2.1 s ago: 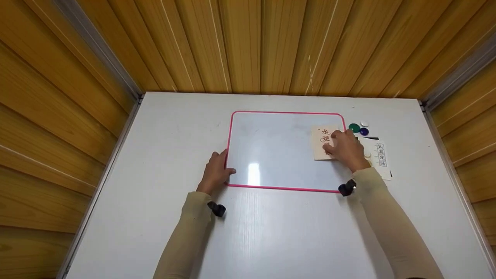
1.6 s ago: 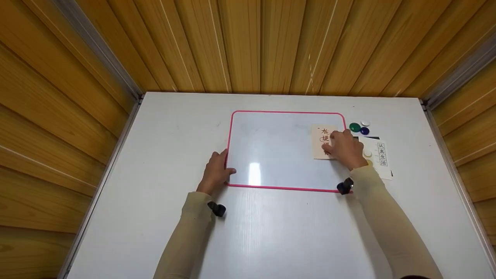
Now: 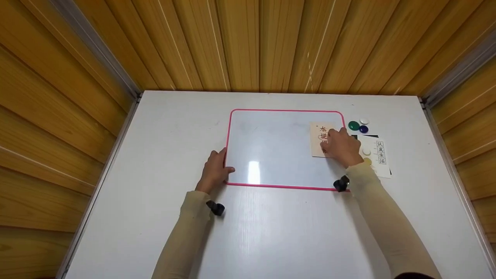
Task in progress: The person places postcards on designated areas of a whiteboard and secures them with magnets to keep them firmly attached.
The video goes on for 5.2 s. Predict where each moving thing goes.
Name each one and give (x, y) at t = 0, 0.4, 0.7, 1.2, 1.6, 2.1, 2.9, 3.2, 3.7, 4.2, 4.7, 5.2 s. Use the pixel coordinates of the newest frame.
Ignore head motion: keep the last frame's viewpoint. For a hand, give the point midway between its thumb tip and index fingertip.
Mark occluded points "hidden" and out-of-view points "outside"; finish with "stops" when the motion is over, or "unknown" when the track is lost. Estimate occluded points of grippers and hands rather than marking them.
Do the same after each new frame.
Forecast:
right hand: (329, 143) (330, 142) (330, 141) (330, 141) (331, 139) (334, 134) (340, 128) (345, 125) (353, 119) (361, 118) (367, 121) (368, 124)

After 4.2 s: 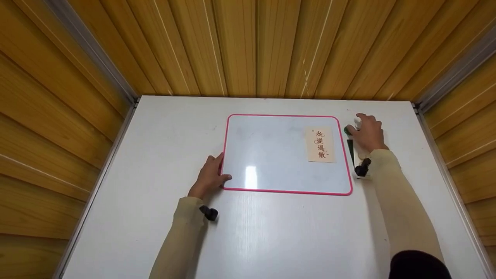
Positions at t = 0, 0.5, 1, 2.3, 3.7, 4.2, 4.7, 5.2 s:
white round magnet: (359, 126) (361, 126) (362, 125) (361, 126) (361, 122) (359, 120) (356, 118) (351, 118)

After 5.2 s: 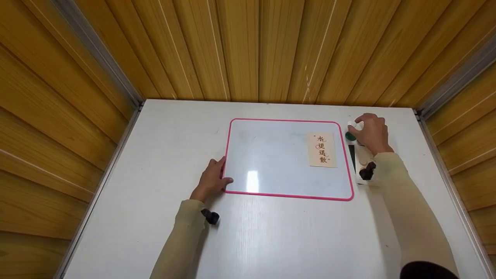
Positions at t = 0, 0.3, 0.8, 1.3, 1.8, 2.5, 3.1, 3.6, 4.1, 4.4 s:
white round magnet: (353, 123) (347, 123) (335, 123) (327, 124) (323, 126) (321, 127) stops
right hand: (356, 127) (352, 127) (339, 127) (331, 128) (327, 129) (324, 132) stops

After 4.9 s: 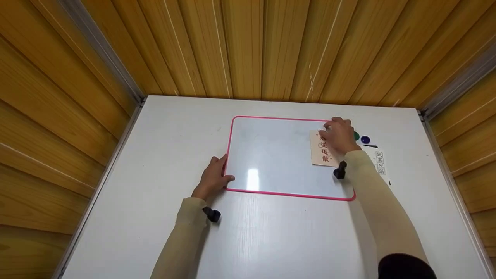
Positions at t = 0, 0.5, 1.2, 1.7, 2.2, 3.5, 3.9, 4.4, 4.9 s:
right hand: (325, 132) (325, 132) (326, 132) (326, 132) (333, 134) (356, 147) (360, 150) (367, 154) (371, 159)

